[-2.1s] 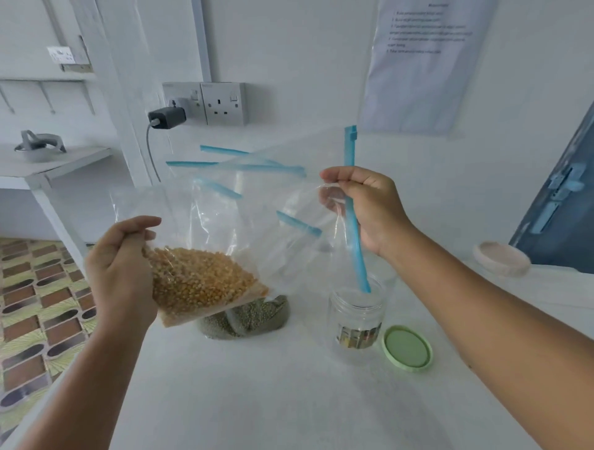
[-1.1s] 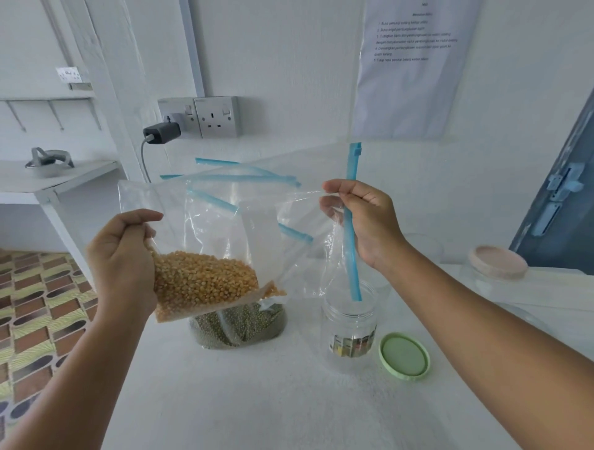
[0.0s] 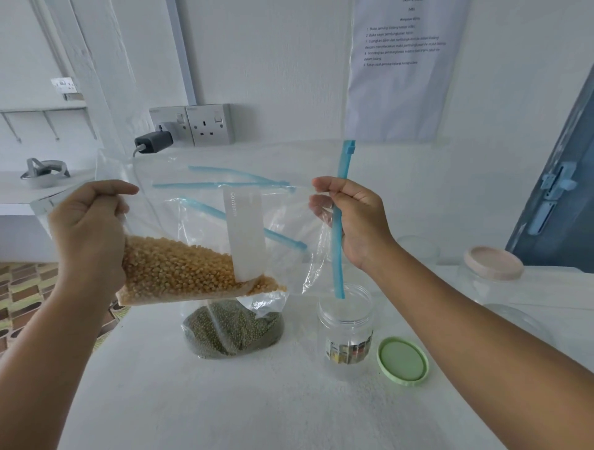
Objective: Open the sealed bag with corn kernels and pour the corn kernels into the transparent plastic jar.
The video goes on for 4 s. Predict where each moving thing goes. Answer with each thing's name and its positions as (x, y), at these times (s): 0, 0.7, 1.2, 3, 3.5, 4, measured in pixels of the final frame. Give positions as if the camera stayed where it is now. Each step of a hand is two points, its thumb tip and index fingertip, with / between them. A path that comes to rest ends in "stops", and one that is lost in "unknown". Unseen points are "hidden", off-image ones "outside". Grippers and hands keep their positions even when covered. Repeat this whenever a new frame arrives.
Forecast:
clear zip bag of corn kernels: (223, 223) (239, 224) (234, 218) (242, 209) (243, 206) (253, 211)
left hand: (116, 203)/(134, 188) (135, 206)/(155, 187) (127, 190)/(146, 170) (133, 163)/(158, 148) (134, 151)/(159, 135) (150, 160)/(175, 140)
right hand: (330, 199)/(316, 187) (343, 203)/(329, 193) (341, 204)/(327, 193) (349, 204)/(337, 191) (353, 207)/(342, 193) (359, 216)/(347, 202)

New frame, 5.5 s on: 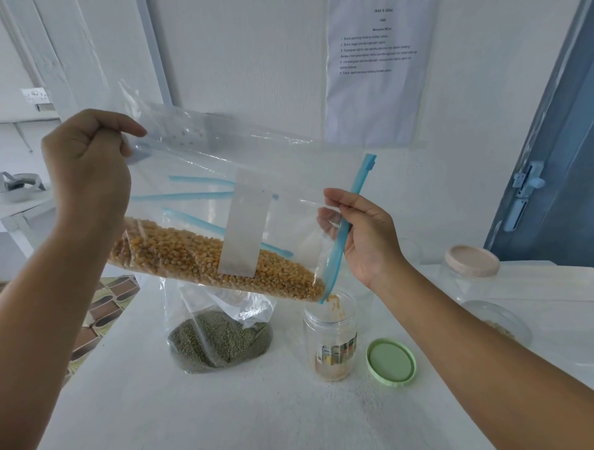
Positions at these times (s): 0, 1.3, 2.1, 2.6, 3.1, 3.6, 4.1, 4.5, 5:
clear zip bag of corn kernels: (226, 206) (226, 210) (218, 200) (214, 192) (218, 191) (223, 194) (227, 198) (224, 196) (228, 202)
left hand: (118, 148)/(146, 129) (120, 151)/(148, 130) (107, 135)/(136, 115) (98, 122)/(127, 101) (101, 120)/(131, 96) (112, 126)/(143, 101) (118, 132)/(146, 108) (112, 126)/(144, 100) (122, 132)/(152, 111)
right hand: (337, 211)/(326, 197) (337, 215)/(325, 202) (331, 209)/(319, 194) (328, 201)/(316, 186) (330, 201)/(319, 186) (332, 206)/(323, 191) (335, 208)/(325, 194) (334, 208)/(324, 193) (336, 212)/(325, 198)

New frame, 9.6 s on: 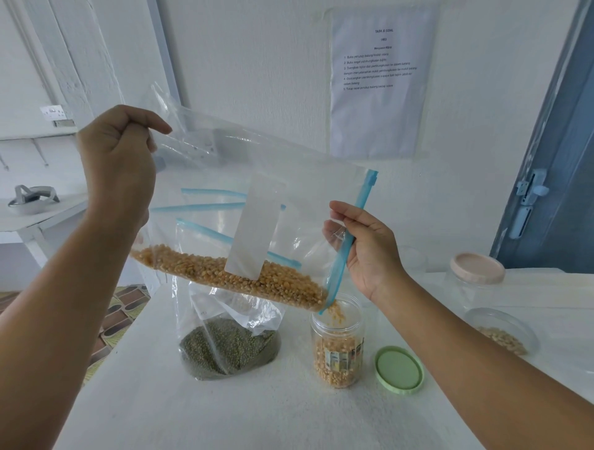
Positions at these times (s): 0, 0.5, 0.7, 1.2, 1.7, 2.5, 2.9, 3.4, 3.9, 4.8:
left hand: (144, 145)/(171, 126) (144, 145)/(171, 125) (143, 144)/(170, 125) (141, 145)/(170, 127) (140, 148)/(168, 129) (184, 132)/(181, 113) (199, 140)/(180, 111) (199, 139)/(179, 108) (200, 138)/(181, 109) (194, 136)/(173, 106)

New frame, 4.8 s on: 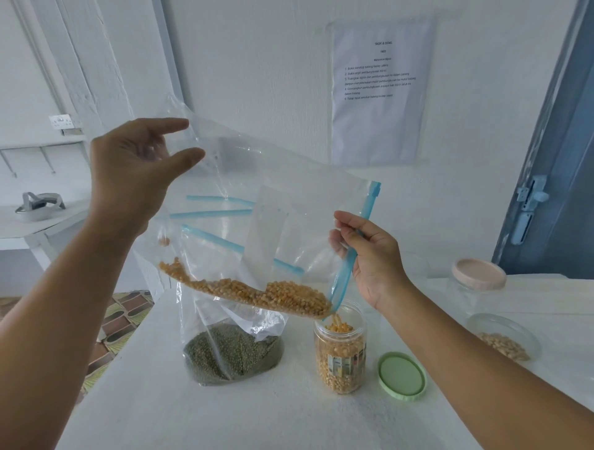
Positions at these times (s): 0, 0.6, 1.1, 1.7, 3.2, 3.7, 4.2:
clear zip bag of corn kernels: (253, 221) (254, 222) (254, 220) (259, 218) (273, 213) (274, 213) (275, 221)
left hand: (202, 147)/(182, 118) (203, 148)/(184, 119) (204, 145)/(186, 117) (212, 138)/(194, 107) (239, 123)/(223, 94) (235, 129)/(219, 102) (209, 145)/(230, 118)
right hand: (340, 231)/(336, 218) (340, 232)/(336, 219) (342, 231)/(338, 219) (346, 232)/(342, 218) (358, 235)/(354, 222) (360, 234)/(356, 221) (358, 241)/(354, 229)

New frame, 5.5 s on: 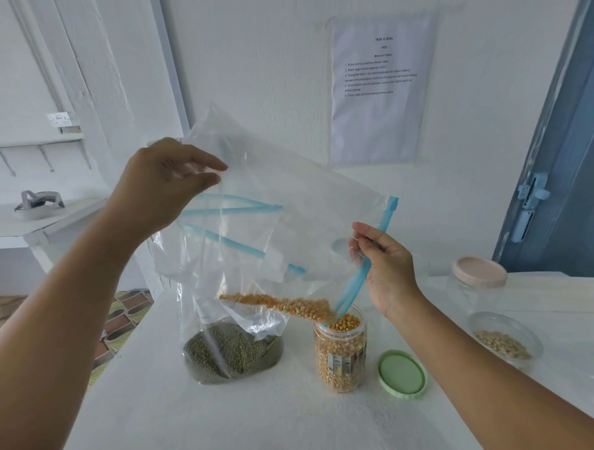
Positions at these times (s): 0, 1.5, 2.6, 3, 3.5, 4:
clear zip bag of corn kernels: (267, 227) (275, 211) (291, 211) stops
left hand: (216, 175)/(225, 162) (194, 163)/(240, 162) (223, 156)/(269, 153) (230, 158)/(275, 161) (259, 173)/(265, 163) (267, 173)/(262, 154)
right hand: (358, 241)/(353, 228) (363, 235)/(359, 223) (373, 244)/(369, 231) (373, 246)/(368, 232) (374, 245)/(369, 231) (376, 243)/(371, 228)

